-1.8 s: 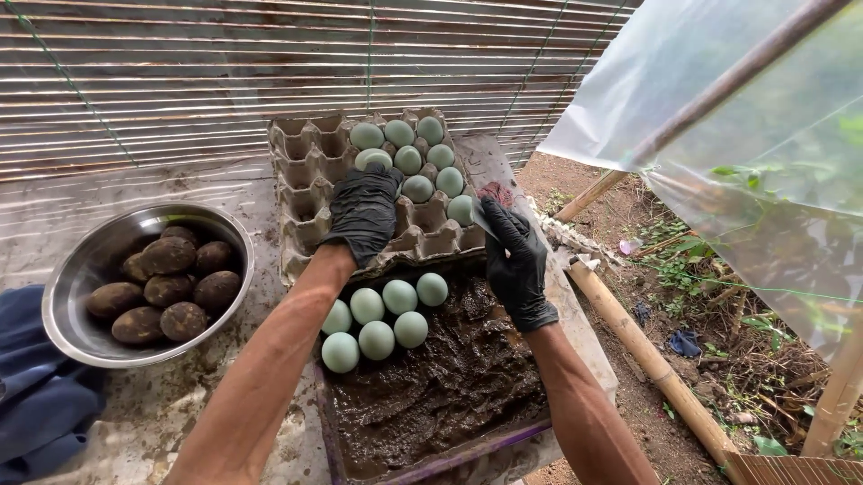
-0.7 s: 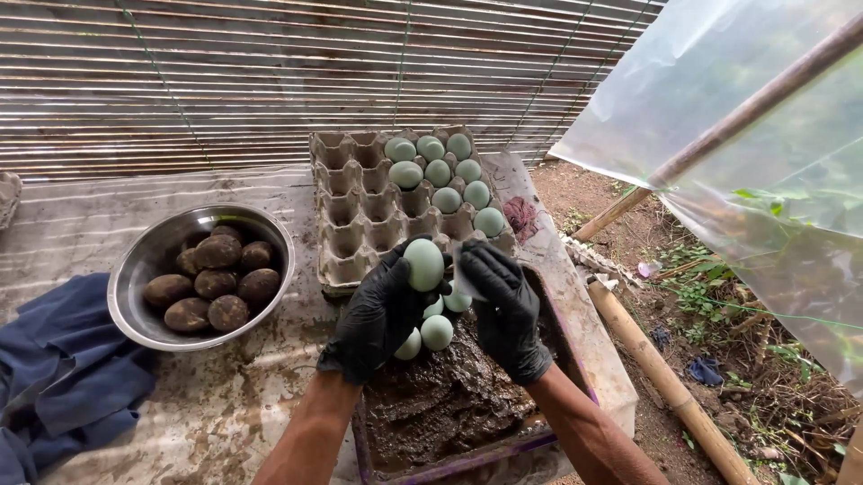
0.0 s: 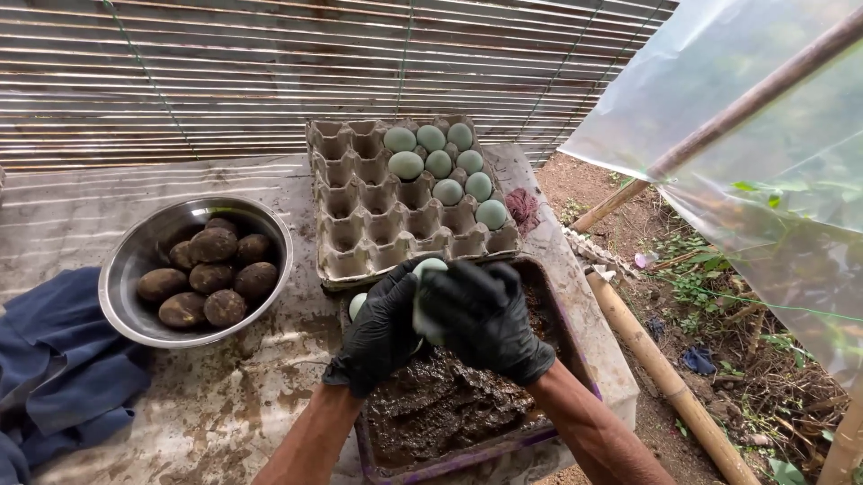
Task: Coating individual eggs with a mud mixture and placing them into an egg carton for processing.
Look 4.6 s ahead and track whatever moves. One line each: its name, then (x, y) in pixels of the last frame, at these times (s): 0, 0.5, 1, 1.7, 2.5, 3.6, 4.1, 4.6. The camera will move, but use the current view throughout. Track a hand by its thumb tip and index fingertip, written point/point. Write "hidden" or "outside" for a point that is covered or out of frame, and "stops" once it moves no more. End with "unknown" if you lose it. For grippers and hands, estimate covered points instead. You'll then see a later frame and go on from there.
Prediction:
dark sandpaper piece: (429, 309) (413, 316) (436, 297) (415, 328) (417, 329) (439, 298) (439, 302) (442, 289)
right hand: (434, 324)/(424, 294) (427, 342)/(409, 320) (443, 312)/(427, 286) (442, 346)/(420, 329) (441, 347)/(416, 333) (439, 348)/(414, 331) (453, 336)/(440, 305) (451, 322)/(437, 288)

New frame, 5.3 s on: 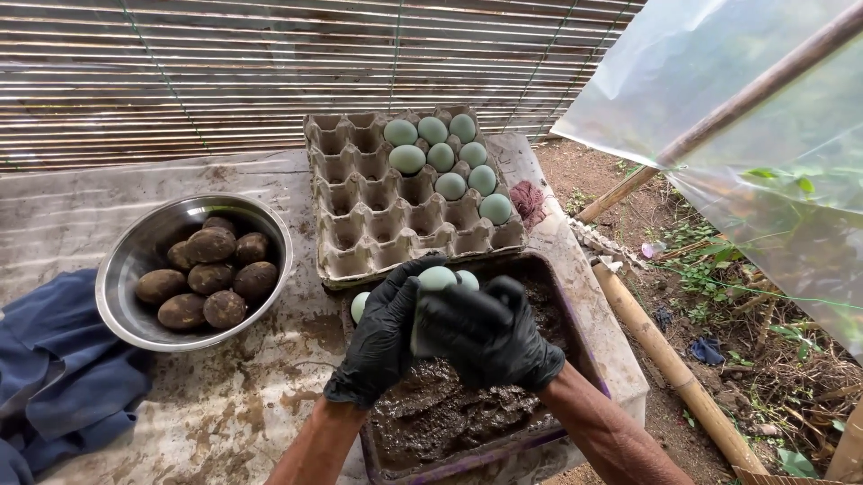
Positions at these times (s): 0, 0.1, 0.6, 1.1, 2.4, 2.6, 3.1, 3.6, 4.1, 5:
dark sandpaper piece: (425, 323) (452, 282) (440, 307) (429, 329) (419, 330) (442, 305) (446, 295) (431, 325) (429, 326) (431, 310)
right hand: (450, 346)/(421, 328) (463, 319)/(440, 287) (463, 325)/(442, 304) (452, 349)/(429, 333) (460, 338)/(434, 318) (458, 338)/(438, 305) (459, 325)/(440, 297) (461, 344)/(435, 327) (458, 345)/(428, 325) (463, 344)/(433, 312)

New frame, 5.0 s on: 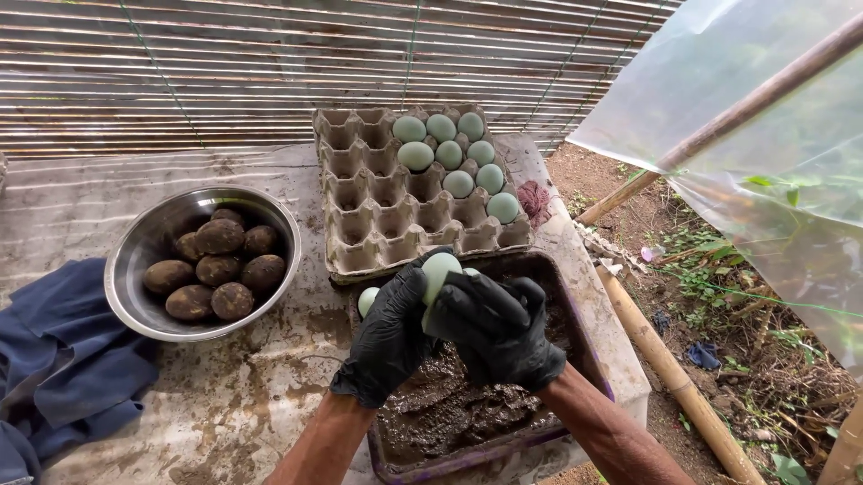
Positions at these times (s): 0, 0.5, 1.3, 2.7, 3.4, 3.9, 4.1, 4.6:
dark sandpaper piece: (437, 309) (447, 296) (435, 314) (465, 277) (469, 282) (439, 306) (463, 278) (451, 286)
left hand: (421, 271)/(437, 257) (431, 268)/(443, 256) (441, 267)/(446, 255) (427, 269)/(442, 247) (426, 269)/(450, 250) (429, 277)/(441, 246) (428, 283)/(433, 249) (425, 283)/(427, 248)
right hand: (469, 343)/(439, 311) (459, 339)/(451, 303) (457, 333)/(431, 315) (474, 317)/(456, 282) (483, 319)/(462, 282) (458, 331)/(442, 302) (467, 317)/(457, 281) (467, 330)/(449, 296)

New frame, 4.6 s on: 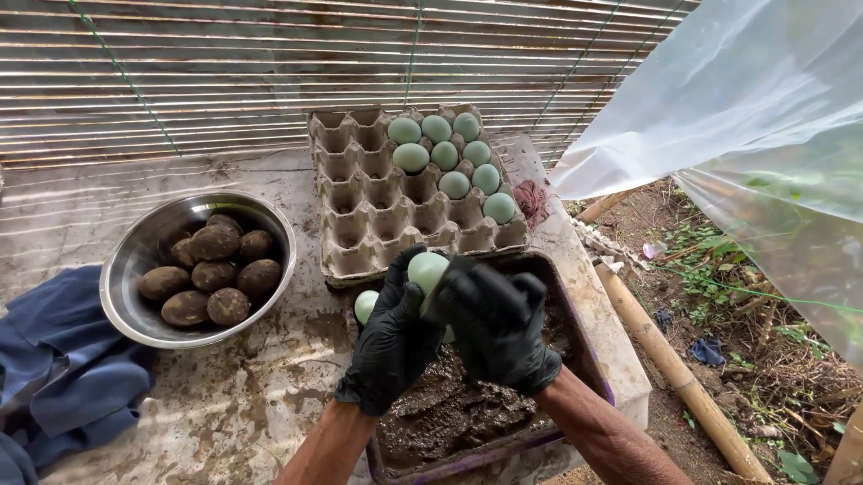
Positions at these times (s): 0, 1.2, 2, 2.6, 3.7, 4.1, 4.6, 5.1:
dark sandpaper piece: (442, 286) (435, 311) (449, 287) (446, 301) (430, 318) (473, 264) (439, 298) (441, 285)
left hand: (416, 283)/(418, 248) (422, 295)/(426, 252) (426, 296)/(427, 254) (419, 292)/(422, 248) (412, 291)/(426, 256) (418, 294)/(420, 252) (412, 286)/(429, 256) (433, 305)/(434, 274)
right hand: (460, 329)/(440, 295) (468, 324)/(452, 291) (465, 330)/(443, 302) (459, 332)/(443, 307) (455, 332)/(426, 323) (475, 314)/(461, 281) (456, 334)/(426, 321) (449, 335)/(438, 305)

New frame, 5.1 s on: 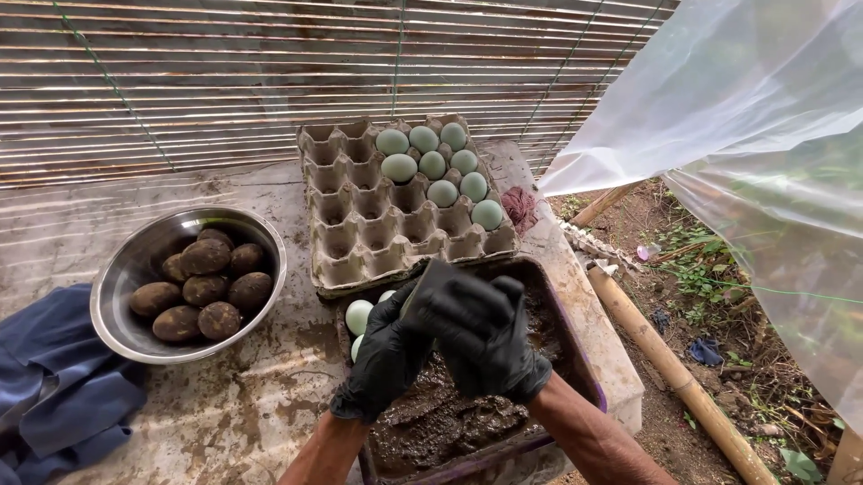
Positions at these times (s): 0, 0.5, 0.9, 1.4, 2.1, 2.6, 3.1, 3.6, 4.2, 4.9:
dark sandpaper piece: (430, 292) (447, 282) (424, 296) (472, 274) (453, 270) (442, 269) (441, 271) (444, 278) (451, 270) (454, 285)
left hand: (424, 313)/(425, 281) (418, 295)/(434, 269) (422, 288)/(428, 267) (413, 287)/(421, 264) (407, 284)/(419, 255) (414, 294)/(425, 263) (420, 296)/(431, 263) (417, 293)/(426, 257) (415, 293)/(419, 262) (399, 277)/(410, 260)
right hand: (439, 342)/(427, 312) (459, 323)/(438, 308) (434, 350)/(406, 337) (455, 332)/(438, 304) (439, 328)/(427, 300) (459, 309)/(426, 284) (448, 302)/(423, 291) (457, 312)/(421, 299) (455, 305)/(426, 290) (454, 332)/(424, 319)

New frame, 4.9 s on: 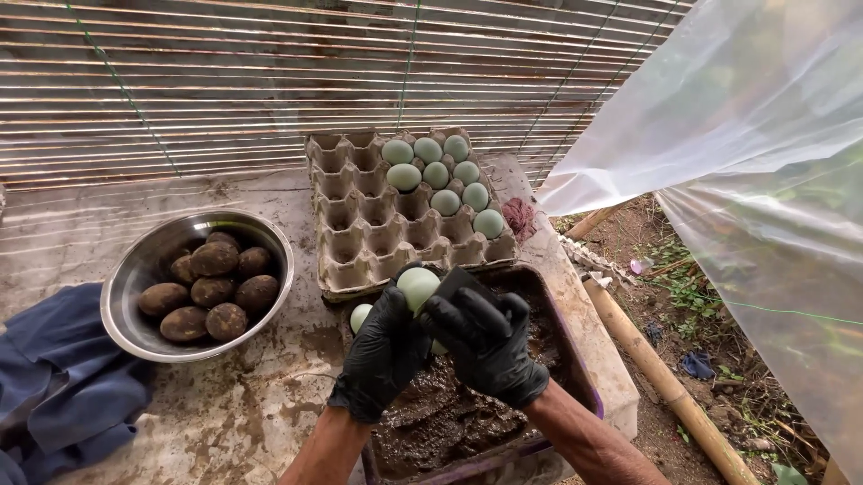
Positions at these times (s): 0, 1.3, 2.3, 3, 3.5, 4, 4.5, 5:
pale blue-green egg: (418, 288) (420, 289) (422, 288) (438, 298) (414, 284) (420, 282) (428, 293) (434, 298)
dark sandpaper piece: (456, 290) (475, 274) (474, 271) (474, 257) (432, 297) (453, 285) (462, 264) (461, 261)
left hand: (403, 280)/(413, 265) (426, 305)/(410, 268) (430, 303)/(416, 272) (439, 308)/(430, 271) (405, 293)/(416, 262) (416, 299)/(412, 254) (425, 300)/(432, 266) (432, 308)/(431, 272)
right hand: (456, 335)/(427, 322) (471, 309)/(442, 297) (456, 300)/(439, 292) (488, 284)/(482, 256) (454, 324)/(413, 325) (461, 331)/(425, 309) (460, 302)/(445, 275) (464, 300)/(447, 269)

